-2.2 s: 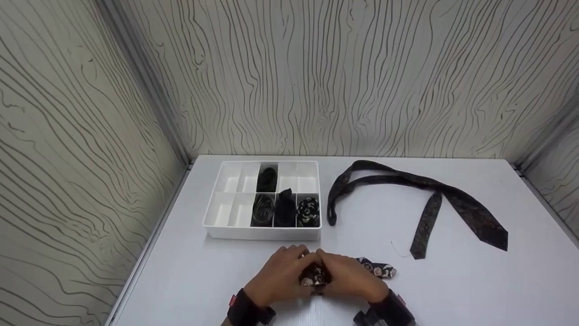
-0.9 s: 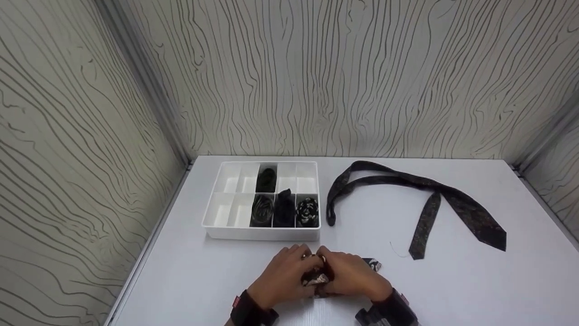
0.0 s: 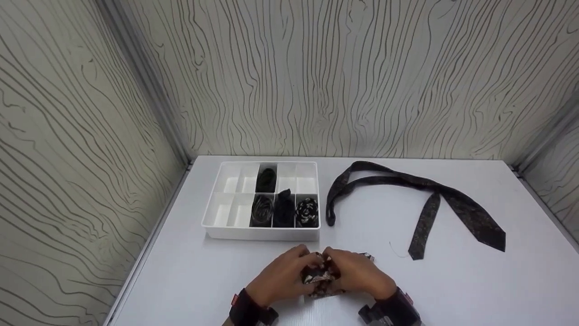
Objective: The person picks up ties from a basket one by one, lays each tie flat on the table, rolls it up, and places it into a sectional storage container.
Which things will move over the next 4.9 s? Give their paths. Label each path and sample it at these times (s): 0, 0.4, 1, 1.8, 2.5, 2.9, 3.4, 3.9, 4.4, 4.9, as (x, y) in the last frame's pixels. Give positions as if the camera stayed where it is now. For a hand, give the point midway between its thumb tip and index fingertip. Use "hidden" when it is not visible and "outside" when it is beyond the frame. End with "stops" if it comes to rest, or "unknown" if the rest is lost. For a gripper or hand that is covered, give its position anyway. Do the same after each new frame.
dark floral tie with light flowers: (320, 274) (320, 273) (322, 276) (320, 268) (313, 261) (312, 258) (311, 257) (310, 258) (311, 256) (303, 241)
left hand: (327, 283) (329, 284) (332, 286) (320, 265) (320, 255) (322, 259) (322, 263) (321, 267) (322, 266) (314, 250)
right hand: (331, 286) (327, 283) (328, 286) (330, 280) (336, 258) (333, 257) (333, 253) (329, 261) (324, 260) (330, 238)

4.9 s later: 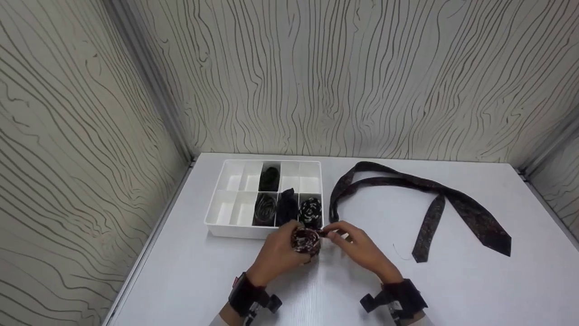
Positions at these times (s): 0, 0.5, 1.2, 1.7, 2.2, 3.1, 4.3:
dark floral tie with light flowers: (306, 241) (293, 187) (291, 169) (294, 170) (291, 172) (295, 173) (288, 180)
left hand: (317, 250) (300, 193) (298, 178) (297, 180) (296, 181) (300, 186) (316, 239)
right hand: (333, 239) (327, 225) (327, 226) (326, 226) (326, 227) (326, 226) (342, 232)

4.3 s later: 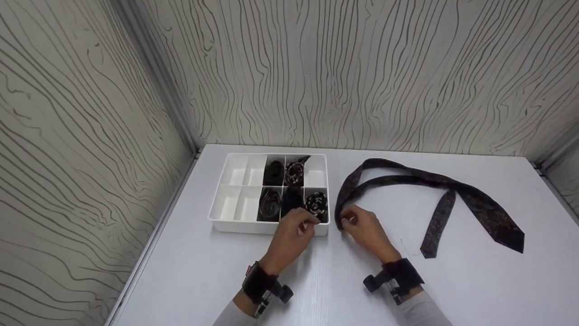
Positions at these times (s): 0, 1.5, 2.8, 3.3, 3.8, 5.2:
dark brown patterned tie: (436, 180) (389, 213) (363, 231) (354, 237) (353, 252) (364, 256)
left hand: (322, 233) (291, 240) (243, 244) (222, 236) (214, 237) (232, 243)
right hand: (349, 227) (373, 263) (441, 241) (456, 262) (468, 259) unknown

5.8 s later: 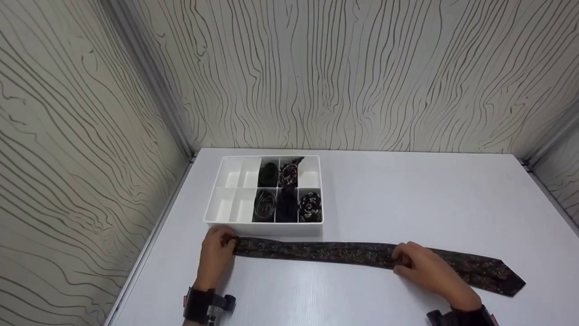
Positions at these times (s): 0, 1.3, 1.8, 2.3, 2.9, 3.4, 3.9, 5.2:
dark brown patterned tie: (366, 254) (385, 255) (390, 253) (393, 254) stops
left hand: (243, 243) (261, 261) (276, 267) (277, 265) (284, 267) (287, 267) (294, 270) (308, 271)
right hand: (400, 272) (344, 266) (316, 266) (285, 274) (285, 265) (288, 266) (294, 268) (308, 270)

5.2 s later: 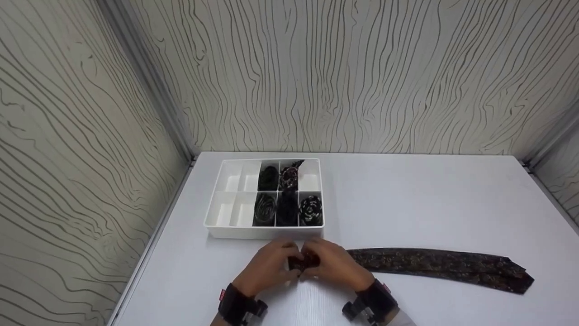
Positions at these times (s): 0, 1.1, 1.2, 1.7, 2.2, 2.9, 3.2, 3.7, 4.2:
left hand: (309, 275) (316, 278) (316, 279) (322, 279) (325, 281) (329, 280) (333, 282) stops
right hand: (309, 274) (318, 277) (318, 278) (324, 276) (326, 279) (331, 280) (333, 280) (335, 280) (339, 280)

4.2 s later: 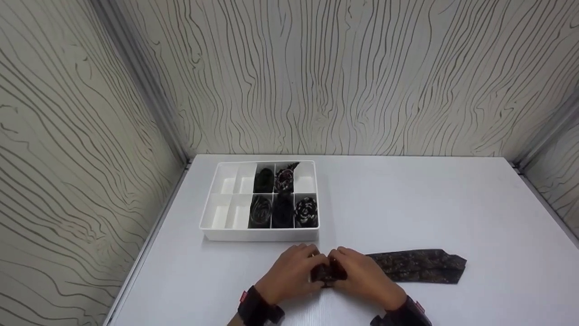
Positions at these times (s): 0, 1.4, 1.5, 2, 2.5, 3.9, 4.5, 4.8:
dark brown patterned tie: (383, 264) (335, 274) stops
right hand: (334, 281) (338, 286) (340, 286) (337, 282) (338, 284) (341, 284) (342, 285) (345, 286)

